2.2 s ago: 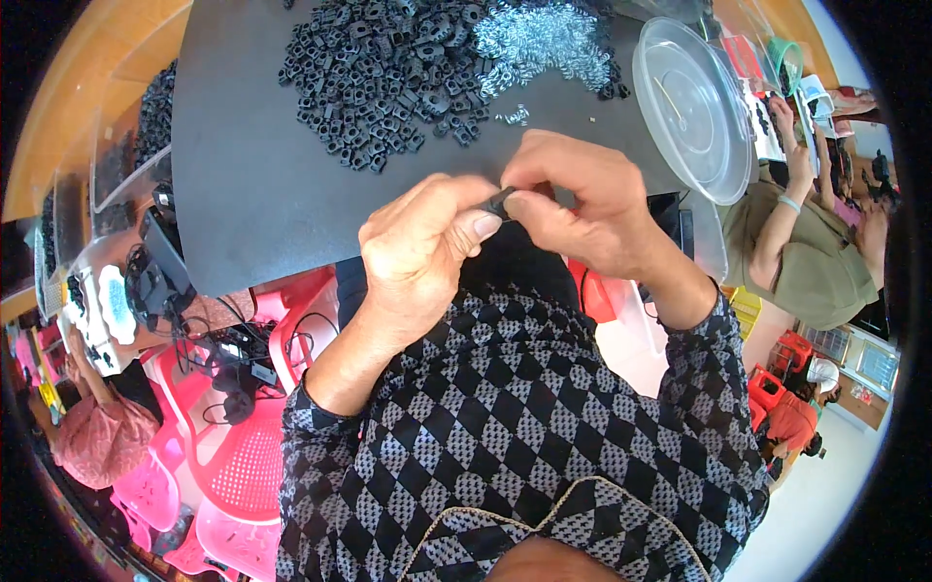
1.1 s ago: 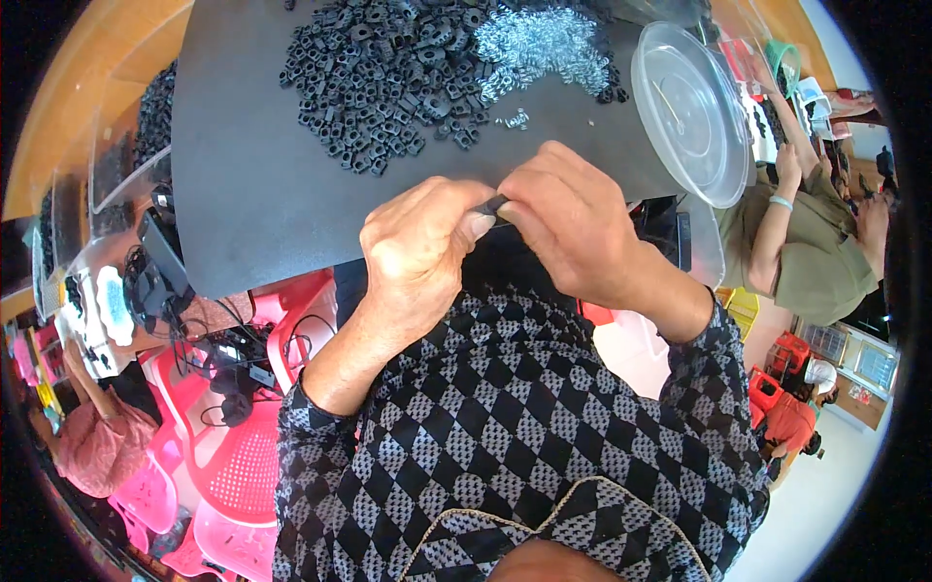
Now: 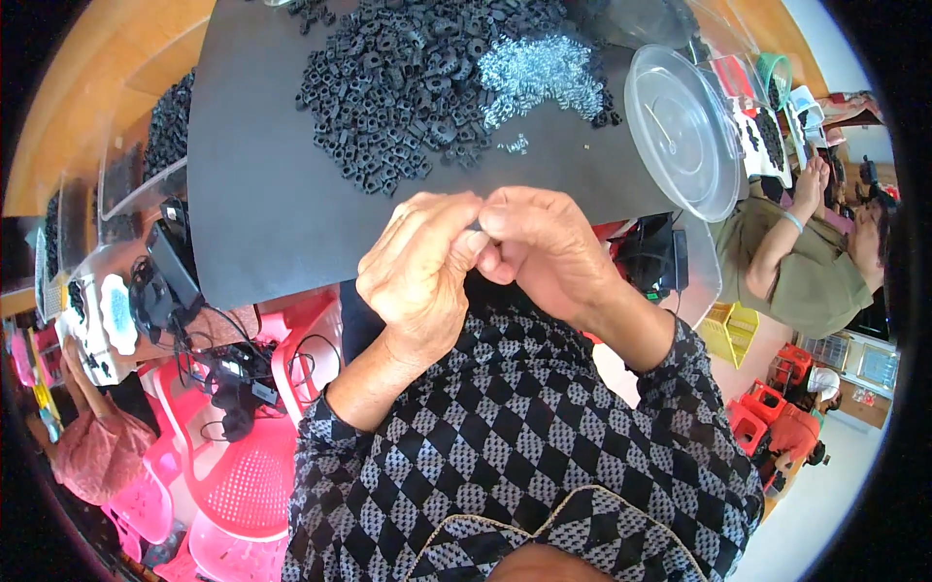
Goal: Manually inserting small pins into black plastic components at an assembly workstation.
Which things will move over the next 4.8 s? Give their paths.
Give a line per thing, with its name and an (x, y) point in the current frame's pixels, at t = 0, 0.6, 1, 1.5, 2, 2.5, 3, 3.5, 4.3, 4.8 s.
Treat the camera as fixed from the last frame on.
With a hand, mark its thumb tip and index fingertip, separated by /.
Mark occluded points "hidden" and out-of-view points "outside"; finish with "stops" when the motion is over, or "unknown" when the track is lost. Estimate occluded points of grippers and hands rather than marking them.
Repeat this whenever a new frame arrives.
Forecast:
black plastic cord lock: (476, 224) (670, 60) hidden hidden hidden hidden hidden hidden hidden hidden
small black plastic plunger: hidden hidden hidden (447, 162) (481, 189) (488, 214) (469, 209) (472, 210) stops
left hand: (488, 228)/(472, 203) (420, 141)/(440, 113) (414, 160)/(427, 135) (453, 180)/(451, 154) (464, 171)/(479, 173) (483, 228)/(477, 185) (472, 220)/(454, 199) (472, 221)/(458, 204) stops
right hand: (493, 208)/(484, 228) (694, 62)/(662, 72) outside/(728, 4) (645, 26)/(638, 5) (486, 204)/(481, 158) (498, 234)/(494, 201) (549, 158)/(546, 144) (523, 149)/(523, 128) (539, 123)/(553, 126) (562, 128)/(565, 111)

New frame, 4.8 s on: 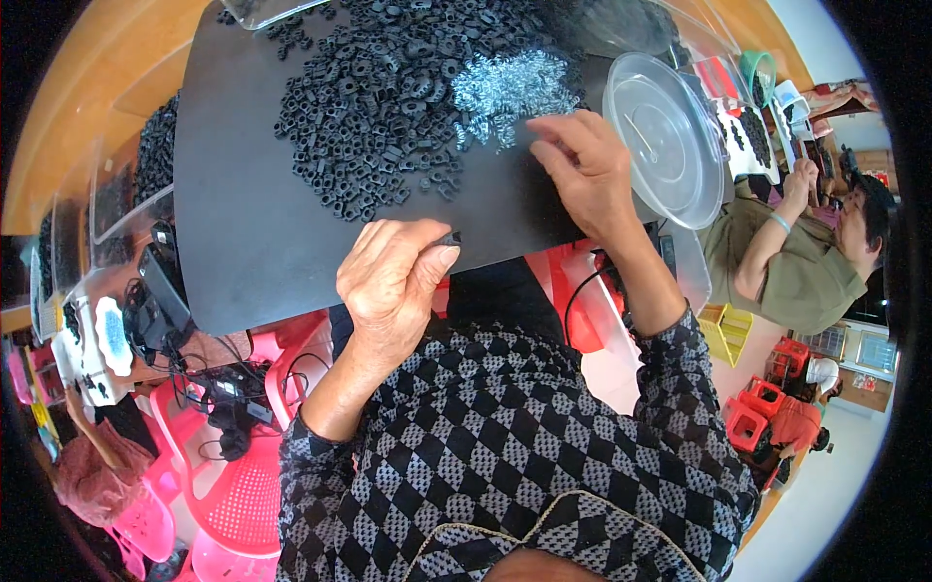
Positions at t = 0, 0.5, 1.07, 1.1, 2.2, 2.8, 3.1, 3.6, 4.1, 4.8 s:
small black plastic plunger: (450, 239) (451, 239) hidden hidden hidden (464, 160) (454, 191) (461, 207) (468, 223) (430, 249)
small metal spring: hidden hidden hidden hidden hidden (495, 143) (493, 175) (479, 205) (475, 221) (436, 247)
left hand: (455, 246)/(437, 228) (456, 250)/(438, 235) (464, 186)/(474, 158) (467, 174)/(485, 145) (458, 125)/(454, 119) (467, 168)/(456, 134) (463, 201)/(454, 173) (460, 220)/(460, 194) (470, 232)/(466, 210) (438, 261)/(424, 236)
right hand: (539, 144)/(541, 128) (516, 143)/(522, 132) (526, 148)/(529, 147) (524, 148)/(527, 147) (515, 131)/(522, 131) (512, 147)/(507, 144) (515, 173)/(515, 174) (498, 203)/(503, 210) (484, 213)/(492, 217) (481, 176)/(481, 157)

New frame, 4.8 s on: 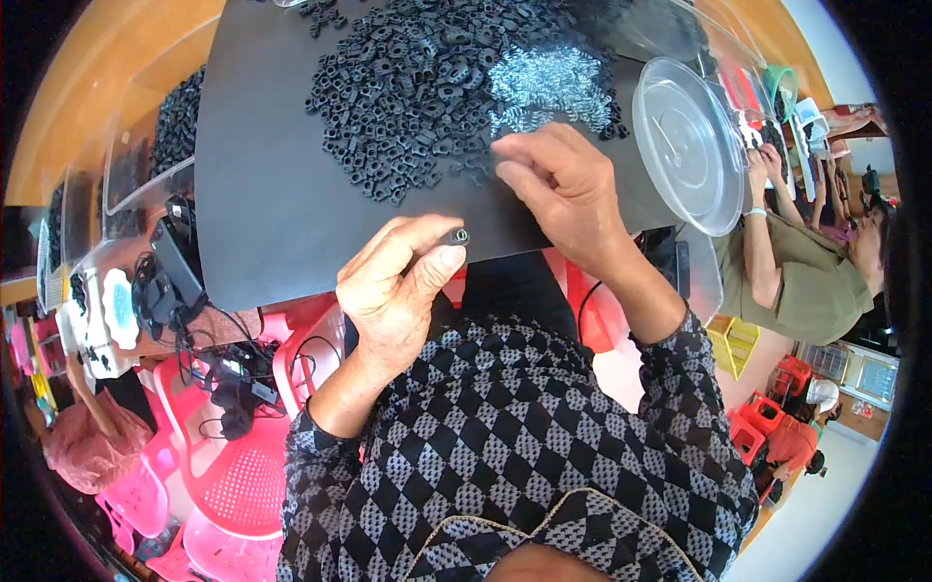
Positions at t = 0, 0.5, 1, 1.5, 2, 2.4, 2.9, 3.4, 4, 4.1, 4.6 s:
small black plastic plunger: (456, 237) (475, 239) (475, 238) (475, 236) (473, 229) (464, 194) (463, 199) (470, 202) (474, 213) (475, 214) (485, 221)
small metal spring: (462, 236) (480, 238) (483, 237) (481, 235) (479, 228) (468, 191) (469, 196) (476, 201) hidden hidden hidden
black plastic housing: hidden hidden hidden hidden hidden (486, 198) (494, 193) (504, 187) (492, 202) (494, 204) (503, 214)
left hand: (463, 249)/(450, 223) (479, 252)/(468, 229) (482, 247)/(468, 225) (482, 247)/(467, 222) (478, 242)/(465, 222) (475, 209)/(462, 178) (470, 213)/(457, 187) (471, 213)/(469, 186) (478, 228)/(472, 202) (481, 228)/(475, 205) (490, 233)/(484, 215)
right hand: (509, 168)/(510, 150) (523, 147)/(527, 135) (519, 154)/(523, 144) (525, 164)/(524, 140) (521, 173)/(523, 163) (494, 202)/(488, 177) (493, 215)/(489, 200) (521, 188)/(511, 173) (501, 209)/(495, 191) (505, 209)/(500, 192) (512, 222)/(509, 199)

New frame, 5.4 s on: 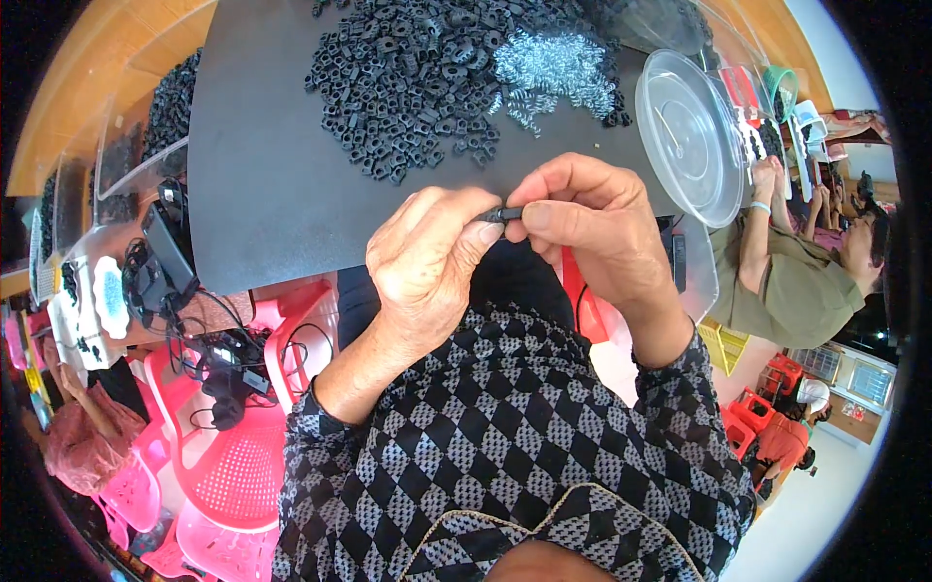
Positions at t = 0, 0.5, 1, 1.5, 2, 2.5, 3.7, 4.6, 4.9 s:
black plastic housing: (513, 214) (506, 221) (501, 206) (498, 202) (508, 215) (501, 213) (495, 212) (507, 215) (501, 217)
right hand: (530, 211)/(516, 198) (519, 214)/(499, 204) (523, 197)/(491, 199) (513, 204)/(508, 189) (521, 218)/(521, 203) (513, 219)/(510, 202) (502, 223)/(505, 200) (520, 207)/(500, 240) (513, 208)/(487, 212)

